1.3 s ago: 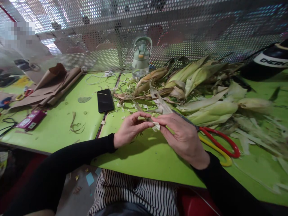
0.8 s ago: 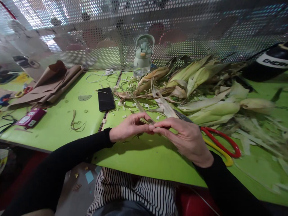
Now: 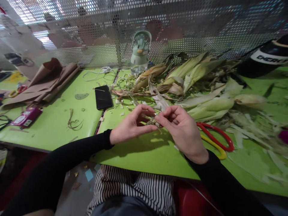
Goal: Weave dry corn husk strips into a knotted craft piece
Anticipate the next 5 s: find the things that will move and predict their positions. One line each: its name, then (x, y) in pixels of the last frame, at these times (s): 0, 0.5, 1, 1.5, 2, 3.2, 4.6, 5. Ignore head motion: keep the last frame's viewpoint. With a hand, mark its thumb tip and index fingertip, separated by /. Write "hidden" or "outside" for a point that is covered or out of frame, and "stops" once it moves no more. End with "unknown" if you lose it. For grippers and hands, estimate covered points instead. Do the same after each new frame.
knotted corn husk craft piece: (153, 121) (153, 122) (151, 123) (150, 128) (149, 131) (146, 131) (147, 133) (147, 141)
left hand: (159, 129)/(153, 114) (154, 128)/(155, 118) (157, 121)/(150, 116) (153, 129)/(151, 122) (152, 136)/(151, 129) (153, 138)/(150, 125) (150, 139)/(151, 138) (149, 144)/(150, 148)
right hand: (154, 116)/(164, 114) (156, 114)/(170, 117) (153, 119)/(157, 119) (153, 122)/(153, 121) (153, 134)/(153, 126) (150, 133)/(154, 143) (151, 138)/(153, 138) (148, 147)/(155, 148)

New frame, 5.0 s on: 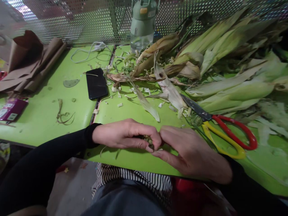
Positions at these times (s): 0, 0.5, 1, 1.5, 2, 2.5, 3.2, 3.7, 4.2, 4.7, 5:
knotted corn husk craft piece: (150, 142) (151, 136) (153, 137) (153, 122) (150, 132) (151, 133) (152, 130) (154, 131) (153, 138) (150, 130) (149, 135)
left hand: (153, 149)/(154, 152) (156, 146)/(157, 137) (156, 146)/(156, 139) (153, 130)/(153, 106) (149, 138)/(155, 136) (157, 138)/(153, 131) (158, 133)/(153, 129) (158, 134)/(155, 129) (159, 141)/(156, 135) (157, 130)/(152, 126) (158, 142)/(152, 133)
right hand: (151, 149)/(160, 149) (156, 141)/(161, 152) (160, 140)/(166, 151) (157, 131)/(161, 142) (155, 141)/(157, 146) (156, 134)/(163, 144) (157, 131)/(158, 131) (160, 133)/(160, 134) (159, 131)/(164, 145) (159, 126)/(162, 137) (152, 135)/(160, 143)

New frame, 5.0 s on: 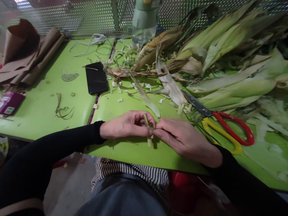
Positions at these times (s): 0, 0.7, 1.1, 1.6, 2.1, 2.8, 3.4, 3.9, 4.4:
knotted corn husk craft piece: (149, 130) (151, 124) (151, 126) (147, 134) (147, 136) (157, 132) (147, 123) (127, 114) (114, 118)
left hand: (158, 137)/(153, 127) (161, 135)/(156, 119) (159, 137)/(155, 118) (157, 137)/(149, 131) (155, 143)/(147, 133) (163, 139)/(158, 129) (157, 131)/(155, 124) (134, 115)/(130, 111) (120, 118)/(118, 115)
right hand: (152, 130)/(160, 138) (154, 120)/(164, 133) (157, 127)/(160, 140) (153, 135)/(154, 147) (154, 141)/(154, 148) (161, 131)/(163, 142) (156, 125)/(160, 139) (147, 86)/(145, 84) (199, 37)/(202, 37)

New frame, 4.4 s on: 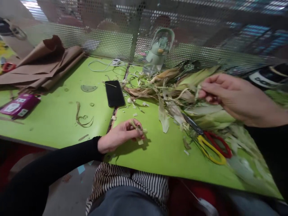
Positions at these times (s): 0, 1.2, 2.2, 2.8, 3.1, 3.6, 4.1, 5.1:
knotted corn husk craft piece: (139, 131) hidden (219, 115) (180, 122) (175, 128) (180, 138) (179, 137) (170, 128)
thin corn husk strip: (187, 92) (226, 142) (214, 116) (189, 129) (184, 137) (187, 140) (186, 138) (174, 127)
right hand: (200, 86)/(203, 88) (251, 137)/(247, 138) (232, 108)/(226, 113) (181, 139)/(174, 119) (191, 138)/(184, 138) (182, 131)/(185, 133) (184, 124)/(183, 126) (178, 125)/(177, 128)

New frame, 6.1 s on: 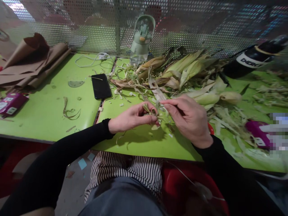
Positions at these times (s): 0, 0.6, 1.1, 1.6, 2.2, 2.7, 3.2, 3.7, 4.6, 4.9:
knotted corn husk craft piece: (153, 115) (150, 108) (153, 107) (151, 111) (150, 114) (149, 116) (153, 113) (150, 109) (153, 108) (150, 108)
thin corn husk strip: (159, 108) (152, 114) (159, 113) (167, 123) (155, 114) (153, 117) (159, 110) (158, 110) (158, 110) (154, 111)
left hand: (161, 118)/(155, 113) (149, 107)/(149, 103) (154, 106)/(152, 103) (157, 110)/(154, 107) (153, 116)/(154, 112) (153, 119)/(152, 116) (158, 117)/(157, 109) (149, 112)/(151, 106) (155, 105)/(153, 106) (150, 103)/(150, 104)
right hand: (165, 106)/(159, 105) (153, 121)/(150, 117) (160, 115)/(158, 113) (173, 129)/(172, 137) (157, 112)/(164, 119) (156, 115)/(164, 121) (160, 108)/(159, 113) (153, 112)/(152, 116) (168, 99)/(170, 111) (160, 107)/(162, 117)

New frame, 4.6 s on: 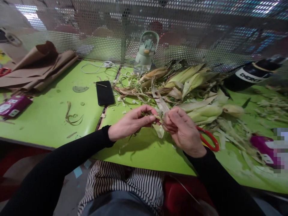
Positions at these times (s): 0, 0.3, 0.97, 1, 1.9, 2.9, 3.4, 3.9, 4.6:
knotted corn husk craft piece: (157, 119) (153, 118) (156, 132) (156, 132) (150, 121) (154, 125) (151, 124) (153, 123) (158, 129)
thin corn husk strip: (162, 121) (158, 121) hidden hidden hidden (158, 125) (155, 128) (156, 126) (164, 123)
left hand: (159, 116)/(157, 117) (154, 113)/(154, 114) (160, 135)/(159, 134) (160, 135)/(159, 134) (148, 126)/(148, 124) (160, 121)/(156, 120) (151, 123)/(155, 118) (153, 124)/(155, 116) (159, 132)/(160, 124)
right hand: (172, 111)/(174, 123) (164, 118)/(165, 128) (160, 126)/(164, 136) (160, 126)/(164, 136) (150, 126)/(153, 133) (174, 107)/(177, 123) (166, 121)/(168, 129) (156, 123)/(162, 121) (168, 114)/(169, 118)

